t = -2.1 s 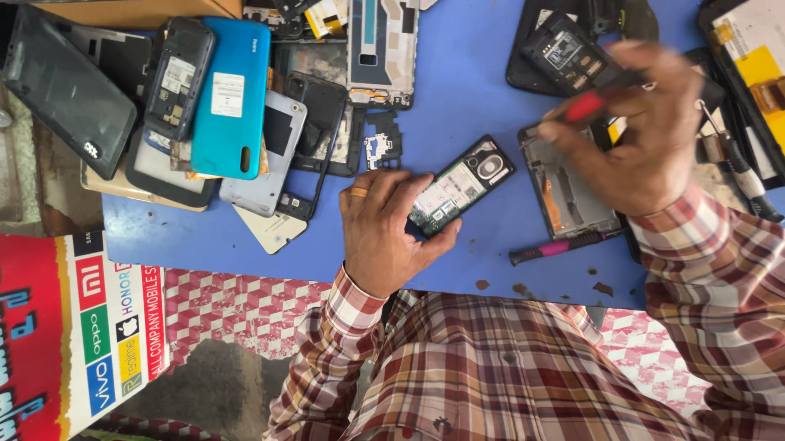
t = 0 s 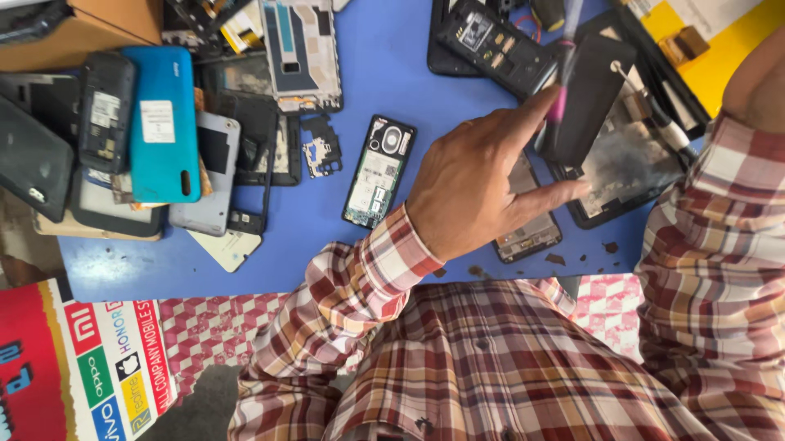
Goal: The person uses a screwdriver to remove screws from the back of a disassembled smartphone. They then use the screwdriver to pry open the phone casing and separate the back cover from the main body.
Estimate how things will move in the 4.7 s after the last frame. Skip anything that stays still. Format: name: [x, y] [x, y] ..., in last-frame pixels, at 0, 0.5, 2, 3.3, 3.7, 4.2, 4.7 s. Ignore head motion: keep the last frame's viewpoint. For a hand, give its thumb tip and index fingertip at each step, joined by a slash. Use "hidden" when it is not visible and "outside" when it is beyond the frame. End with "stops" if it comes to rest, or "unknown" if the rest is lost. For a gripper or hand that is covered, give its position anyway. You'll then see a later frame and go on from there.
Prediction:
small black phone with exposed circuit board: [379, 172] [372, 182] [358, 175] [358, 175] [365, 224] [417, 232] [417, 223]
red and black screwdriver: hidden outside [530, 51] [458, 161] [489, 96] [503, 99] [505, 86]
pink and black screwdriver: [558, 100] [572, 88] stops
left hand: [571, 195]/[544, 113] [407, 220]/[369, 172] [515, 287]/[514, 238] [369, 215]/[332, 170] [333, 251]/[351, 212] [387, 269]/[396, 231] [396, 259]/[383, 222]
right hand: [749, 0]/outside [597, 41]/outside [506, 91]/[520, 48] [468, 187]/[443, 112] [466, 125]/[465, 96] [477, 124]/[478, 118] [484, 111]/[491, 108]

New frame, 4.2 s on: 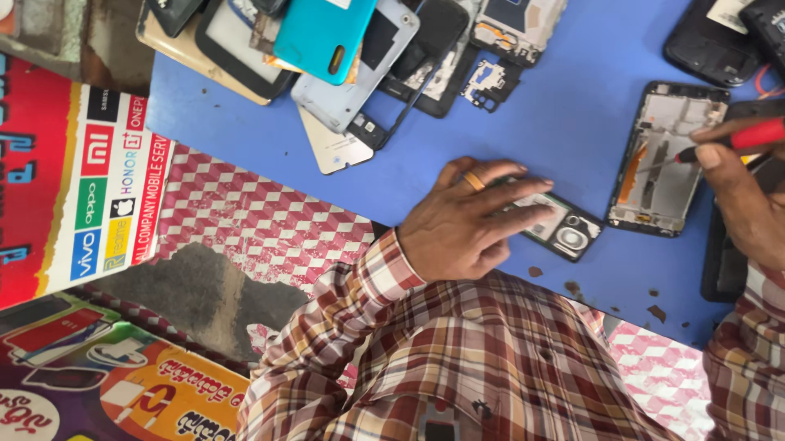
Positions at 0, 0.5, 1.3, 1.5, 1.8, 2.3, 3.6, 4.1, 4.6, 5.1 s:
small black phone with exposed circuit board: [548, 220] [557, 211] [539, 198] stops
red and black screwdriver: [754, 135] [764, 123] [778, 126] [772, 125] outside outside outside outside outside outside
silver phone midframe with blue strip: [518, 25] [518, 25] outside [488, 0] outside outside stops
black phone shell with white label: [718, 39] [718, 39] [718, 39] [718, 39] [718, 39] [718, 39] [718, 39] [732, 20] [683, 16] [624, 12]
black feature phone rear housing: [770, 27] [770, 27] [770, 27] [770, 27] [770, 27] [770, 27] [770, 27] [770, 27] [779, 44] outside
left hand: [500, 241]/[546, 210] [527, 237]/[544, 195] [531, 50]/outside [485, 54]/outside [406, 43]/outside [606, 77]/[631, 25] unknown
right hand: [700, 146]/[698, 140] [714, 137]/[722, 138] [726, 137]/outside [730, 136]/outside [754, 137]/[778, 127] outside outside outside outside outside

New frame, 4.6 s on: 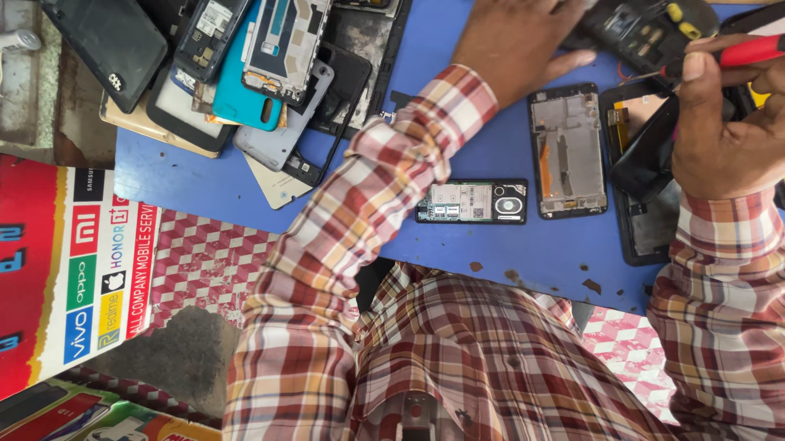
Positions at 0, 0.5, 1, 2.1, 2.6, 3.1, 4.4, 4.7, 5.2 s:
small black phone with exposed circuit board: [472, 201] [472, 201] [472, 201] [472, 201] [472, 201] [472, 201] [490, 166] [487, 165] [485, 170]
red and black screwdriver: [751, 51] [757, 51] [776, 45] outside outside outside [650, 271] [698, 249] [659, 233]
gray phone frame with orange ribbon: [568, 151] [568, 151] [568, 151] [579, 152] [583, 61] [616, 43] [654, 28] stops
black phone shell with white label: [518, 32] [465, 38] [474, 31] stops
black feature phone rear housing: [624, 42] [620, 51] [658, 32] [695, 43] stops
right hand: [700, 81]/[717, 78] [707, 87]/[711, 80] [725, 77]/[723, 65] [739, 85]/outside [745, 67]/outside [738, 64]/[758, 64] [609, 261]/[714, 260] [663, 259]/[771, 236] [628, 242]/[717, 195]

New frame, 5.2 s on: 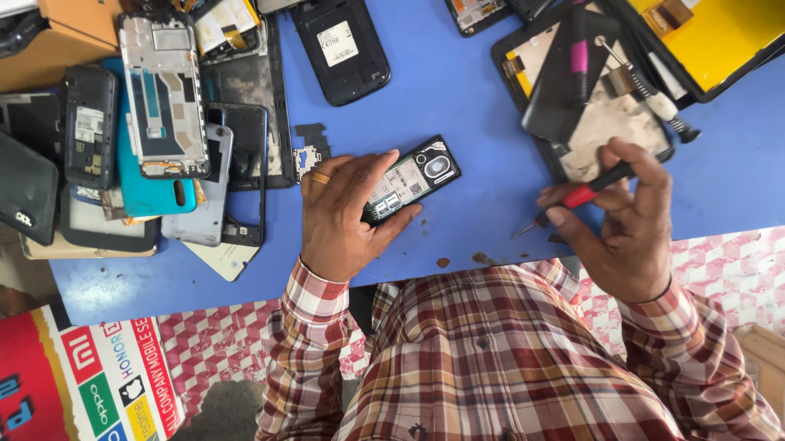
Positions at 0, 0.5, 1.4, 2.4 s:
small black phone with exposed circuit board: [411, 179] [411, 181] [409, 184] [414, 197]
red and black screwdriver: [579, 196] [539, 220] [567, 152] [539, 148]
left hand: [418, 207]/[393, 152] [420, 208]/[394, 158] [418, 214]/[394, 169] [405, 225]/[405, 177]
right hand: [557, 211]/[615, 143] [522, 240]/[560, 169] [540, 172]/[589, 83] [520, 165]/[582, 96]

